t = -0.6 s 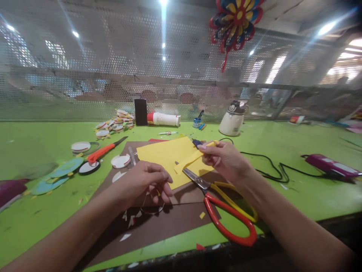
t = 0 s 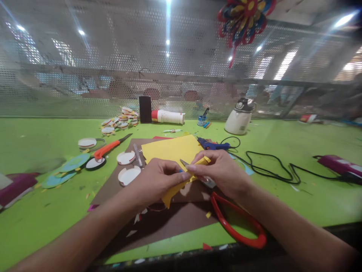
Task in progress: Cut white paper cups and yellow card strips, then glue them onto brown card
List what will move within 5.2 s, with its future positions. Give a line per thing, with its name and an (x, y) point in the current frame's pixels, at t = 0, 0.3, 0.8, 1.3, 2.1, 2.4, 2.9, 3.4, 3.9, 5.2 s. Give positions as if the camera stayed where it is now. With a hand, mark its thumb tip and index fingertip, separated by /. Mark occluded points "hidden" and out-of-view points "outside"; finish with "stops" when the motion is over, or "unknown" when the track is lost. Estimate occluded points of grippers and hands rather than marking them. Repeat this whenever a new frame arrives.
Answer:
yellow card strip: (186, 177) (185, 177) (189, 168) (213, 128) (193, 204) (205, 213) (172, 186) (138, 169) (115, 175) (139, 231)
large scissors with red and yellow handles: (215, 192) (215, 192) (215, 192) (215, 192) (215, 192) (215, 192) (215, 192) (212, 190) (259, 235) hidden
left hand: (193, 177)/(183, 186) (191, 179)/(178, 187) (185, 180)/(174, 189) (172, 146)/(169, 157) (233, 229)/(223, 208) (266, 256)/(249, 225) (196, 201)/(192, 200) (164, 177)/(161, 177) (150, 183)/(148, 176) unknown
right hand: (186, 169)/(193, 171) (193, 160)/(200, 167) (202, 146)/(204, 156) (230, 131)/(217, 139) unknown

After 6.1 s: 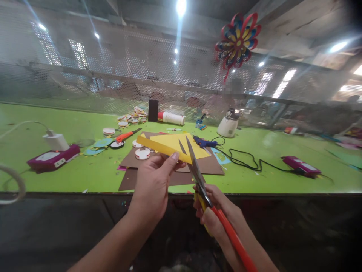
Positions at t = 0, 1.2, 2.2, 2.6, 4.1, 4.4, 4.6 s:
yellow card strip: (164, 149) (167, 149) (171, 147) stops
large scissors with red and yellow handles: (205, 196) (206, 199) (206, 198) (205, 200) (206, 202) stops
left hand: (183, 153)/(181, 149) (185, 154)/(185, 154) (190, 154)/(190, 156) (186, 153)/(185, 156) stops
right hand: (201, 207)/(195, 191) (199, 214)/(197, 198) (201, 210)/(197, 201) (200, 210)/(194, 198) (200, 213)/(195, 203) stops

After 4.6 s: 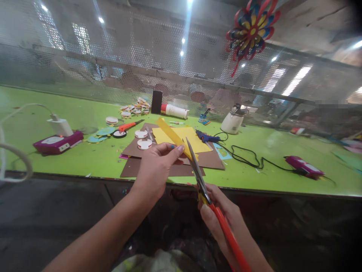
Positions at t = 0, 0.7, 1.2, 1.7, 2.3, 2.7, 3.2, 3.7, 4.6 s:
yellow card strip: (174, 137) (172, 138) (171, 138) (171, 139) (168, 140) (167, 139) (167, 140) (168, 140) (173, 141)
large scissors with red and yellow handles: (205, 194) (204, 194) (204, 194) (203, 193) (201, 192) (200, 191) (200, 193) (200, 195) (198, 200)
left hand: (189, 146)/(187, 149) (187, 146)/(185, 149) (186, 146)/(184, 149) (186, 147)/(185, 150) (184, 146)/(183, 150) (183, 146)/(182, 150) (182, 146)/(182, 151) (181, 146)/(182, 152) (184, 148)/(178, 154)
right hand: (198, 203)/(195, 196) (198, 203)/(194, 197) (197, 203)/(194, 198) (200, 202)/(193, 197) (198, 203)/(192, 196) (197, 202)/(191, 196) (196, 203)/(190, 197) (196, 205)/(189, 195) (194, 210)/(188, 203)

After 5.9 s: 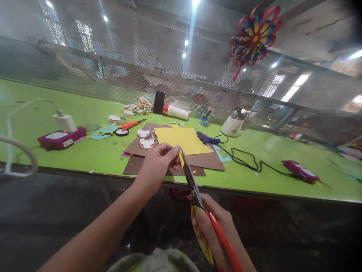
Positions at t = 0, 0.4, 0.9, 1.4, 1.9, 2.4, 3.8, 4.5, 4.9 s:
yellow card strip: (179, 145) (180, 147) (181, 150) (181, 154) (181, 153) (182, 153) (180, 155) (179, 155) (177, 156)
large scissors with red and yellow handles: (199, 201) (198, 202) (198, 204) (199, 205) (199, 205) (198, 206) (199, 207) stops
left hand: (186, 148)/(179, 156) (187, 160)/(183, 166) (189, 164)/(184, 169) (188, 165)/(182, 170) (189, 165)/(182, 170) (188, 166)/(181, 170) (185, 162)/(181, 168) (183, 160)/(176, 164) (179, 155)/(174, 157)
right hand: (194, 207)/(187, 202) (193, 206)/(186, 202) (194, 209)/(186, 203) (194, 211)/(187, 207) (194, 211)/(187, 207) (194, 211)/(187, 208) (193, 212)/(187, 207) (195, 214)/(188, 209) (194, 216)/(187, 213)

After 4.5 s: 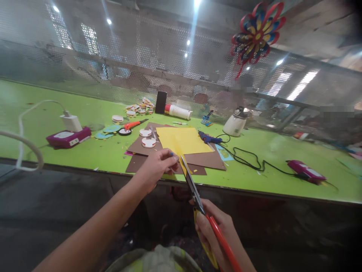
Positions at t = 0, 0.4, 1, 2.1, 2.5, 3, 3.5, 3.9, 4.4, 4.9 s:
yellow card strip: (180, 153) (179, 155) (179, 159) (179, 159) (180, 161) (181, 163) (181, 164) (181, 164) stops
left hand: (184, 158)/(178, 163) (180, 153)/(175, 156) (182, 155)/(176, 158) (180, 152)/(176, 154) (181, 154)/(177, 158) (181, 156)/(178, 158) (181, 156)/(177, 159) (181, 156)/(177, 159) (182, 156)/(177, 160) (184, 157)/(178, 161)
right hand: (195, 211)/(189, 207) (194, 213)/(188, 210) (193, 217)/(187, 211) (190, 216)/(187, 208) stops

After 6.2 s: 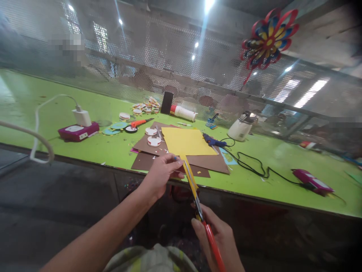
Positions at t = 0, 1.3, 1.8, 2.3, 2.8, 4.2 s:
yellow card strip: (188, 172) (189, 177) (187, 185) (190, 185) (193, 185) (193, 186)
left hand: (189, 162)/(182, 164) (190, 162)/(183, 165) (195, 166)/(187, 170) (196, 165)/(189, 170) (201, 171)/(192, 173) (199, 173)/(193, 175)

